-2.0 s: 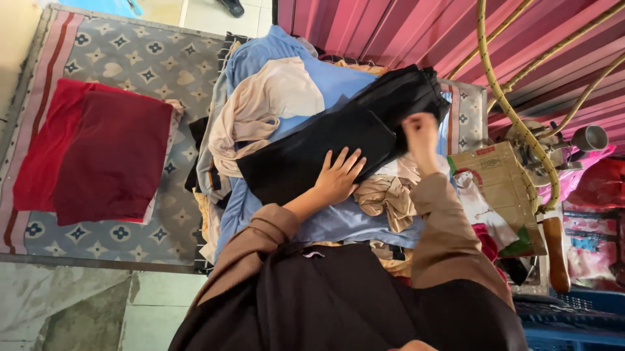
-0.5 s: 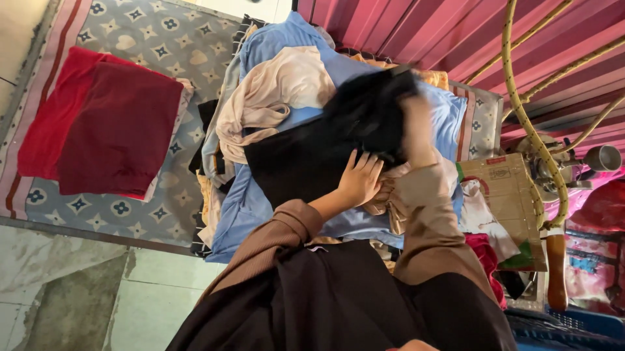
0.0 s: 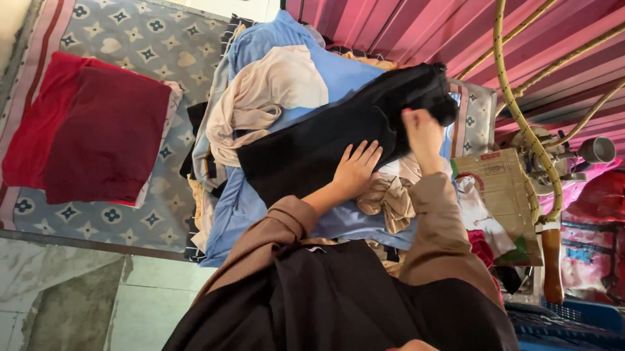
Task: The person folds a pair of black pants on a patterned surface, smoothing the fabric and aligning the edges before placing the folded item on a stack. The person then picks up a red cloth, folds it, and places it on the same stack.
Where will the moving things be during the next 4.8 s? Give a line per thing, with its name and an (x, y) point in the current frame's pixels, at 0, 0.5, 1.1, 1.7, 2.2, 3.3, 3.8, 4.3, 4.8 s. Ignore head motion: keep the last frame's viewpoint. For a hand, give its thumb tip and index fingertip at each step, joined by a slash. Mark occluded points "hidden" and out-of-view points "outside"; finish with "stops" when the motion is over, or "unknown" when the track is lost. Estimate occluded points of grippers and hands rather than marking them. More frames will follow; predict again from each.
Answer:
black pants: (342, 135) (345, 133) (338, 130) (309, 151) (315, 147) (305, 166) (315, 168) (332, 152) (325, 138)
left hand: (379, 175)/(380, 148) (377, 179)/(380, 150) (378, 183)/(378, 158) (320, 229)/(322, 224) (276, 176)/(274, 172) (291, 164)/(312, 127) (303, 136)/(281, 95) (292, 159)/(291, 139) (288, 157)/(277, 142)
right hand: (408, 115)/(418, 112) (404, 119)/(413, 110) (390, 110)/(393, 106) (313, 202)/(305, 177) (302, 209)/(290, 189) (305, 152)/(302, 95) (328, 141)/(338, 109) (328, 142)/(343, 118) (363, 114)/(363, 111)

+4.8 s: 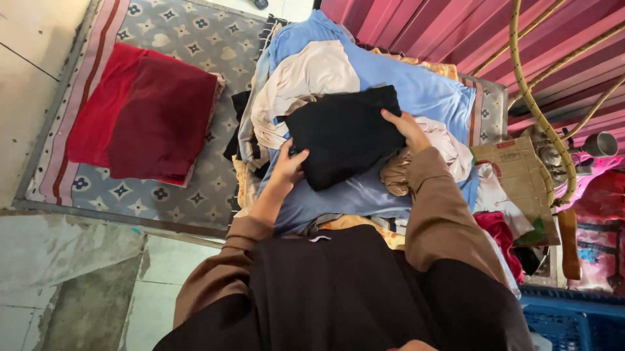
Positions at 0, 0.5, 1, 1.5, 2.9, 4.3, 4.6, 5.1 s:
black pants: (342, 135) (338, 116) (310, 149) (309, 142) (229, 135) (118, 122) (122, 127) (111, 125)
left hand: (307, 150)/(297, 138) (297, 128)/(290, 109) (269, 198)/(280, 183) (276, 194)/(280, 172) (200, 178)/(180, 164) (130, 169)/(81, 169) (125, 173)/(79, 167) (109, 176)/(60, 176)
right hand: (379, 112)/(378, 111) (384, 102)/(381, 92) (374, 159)/(365, 145) (358, 134)/(354, 139) (271, 102)/(261, 85) (178, 79)/(193, 76) (177, 79)/(197, 74) (161, 78)/(169, 71)

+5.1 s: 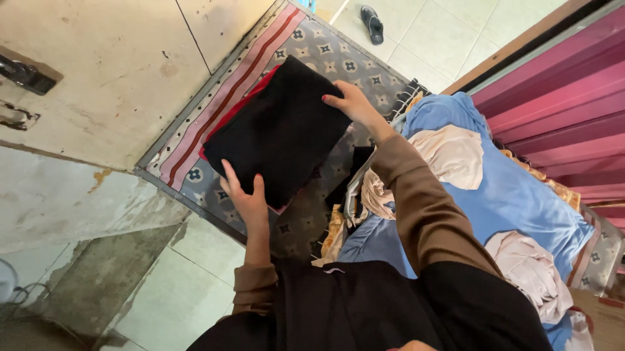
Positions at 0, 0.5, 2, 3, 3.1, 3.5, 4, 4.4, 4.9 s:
black pants: (278, 131) (279, 130) (278, 131) (279, 130) (278, 129) (277, 137) (274, 136) (277, 134) (260, 120)
left hand: (258, 174)/(221, 159) (285, 195)/(246, 181) (220, 137)/(209, 142) (289, 196)/(283, 185) (288, 194)/(281, 184) (250, 190)/(230, 180) (256, 182)/(225, 165) (253, 165)/(228, 138) (232, 153)/(204, 130)
right hand: (323, 99)/(328, 93) (342, 95)/(349, 92) (324, 89)/(331, 88) (339, 132)/(332, 133) (336, 134)/(334, 136) (337, 113)/(360, 97) (321, 100)/(332, 93) (318, 98)/(320, 101) (306, 81)/(305, 81)

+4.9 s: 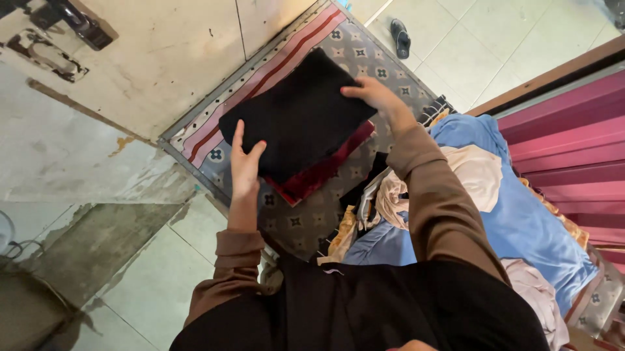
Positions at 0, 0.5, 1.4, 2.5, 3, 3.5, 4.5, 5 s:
black pants: (296, 115) (296, 120) (451, 263) (569, 301) stops
maroon cloth: (317, 173) (317, 173) (317, 173) (317, 173) (317, 173) (317, 173) (317, 173) (339, 160)
left hand: (262, 142)/(240, 116) (265, 149)/(243, 119) (395, 239)/(408, 214) (403, 214)/(399, 208) unknown
right hand: (344, 86)/(342, 86) (345, 92)/(344, 94) (471, 284)/(484, 284) outside outside (547, 317)/(563, 315) (455, 167)/(456, 157) (340, 104)/(347, 84)

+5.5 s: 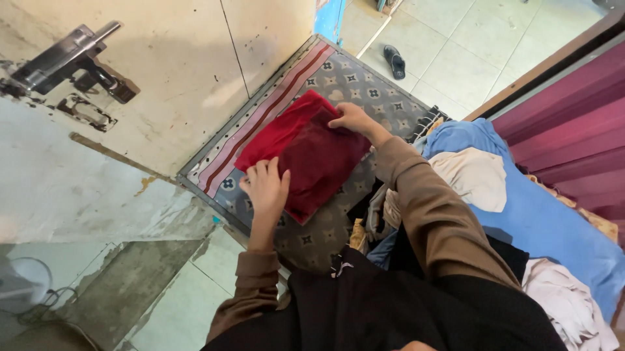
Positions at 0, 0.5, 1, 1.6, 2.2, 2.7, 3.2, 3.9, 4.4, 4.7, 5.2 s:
maroon cloth: (320, 161) (327, 160) (331, 167) (357, 123) (334, 118) (306, 149) (312, 163) stops
left hand: (287, 173)/(274, 157) (310, 155)/(297, 142) (330, 140)/(309, 106) (337, 71)/(332, 69) (296, 136)/(291, 117) (292, 186)/(272, 173) (303, 205)/(292, 185) (285, 203)/(276, 198) (295, 199)/(285, 194) (303, 203)/(281, 192) (282, 185)/(267, 173)
right hand: (330, 124)/(335, 110) (332, 126)/(337, 109) (341, 126)/(341, 117) (327, 201)/(306, 208) (370, 105)/(349, 96) (338, 144)/(324, 141) (361, 148)/(359, 145) (364, 135)/(366, 132) (341, 124)/(349, 117) (332, 119)/(341, 111) (334, 114)/(338, 101)

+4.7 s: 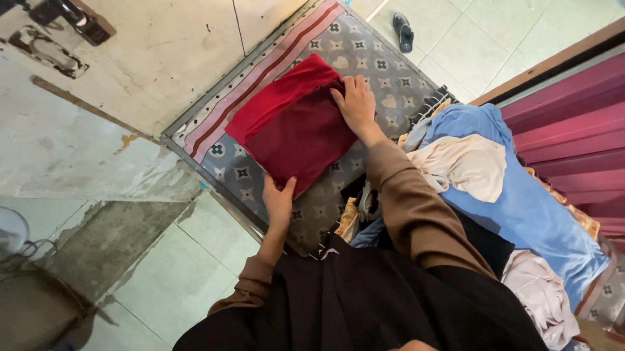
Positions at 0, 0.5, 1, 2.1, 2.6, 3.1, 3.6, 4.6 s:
black pants: (483, 244) (483, 244) (483, 244) (483, 244) (483, 244) (468, 243) (474, 260) (484, 274)
maroon cloth: (301, 138) (305, 137) (318, 127) stops
left hand: (293, 177)/(272, 163) (273, 156)/(258, 142) (273, 136)/(258, 117) (269, 131)/(255, 113) (357, 179)/(361, 165) (386, 217)/(387, 195) (407, 200)/(407, 182) (405, 196)/(406, 182)
right hand: (332, 89)/(343, 82) (335, 84)/(341, 70) (357, 72)/(358, 56) (348, 86)/(353, 69) (535, 248)/(539, 246) (475, 261)/(485, 259) (465, 260)/(481, 260) (479, 265)/(471, 252)

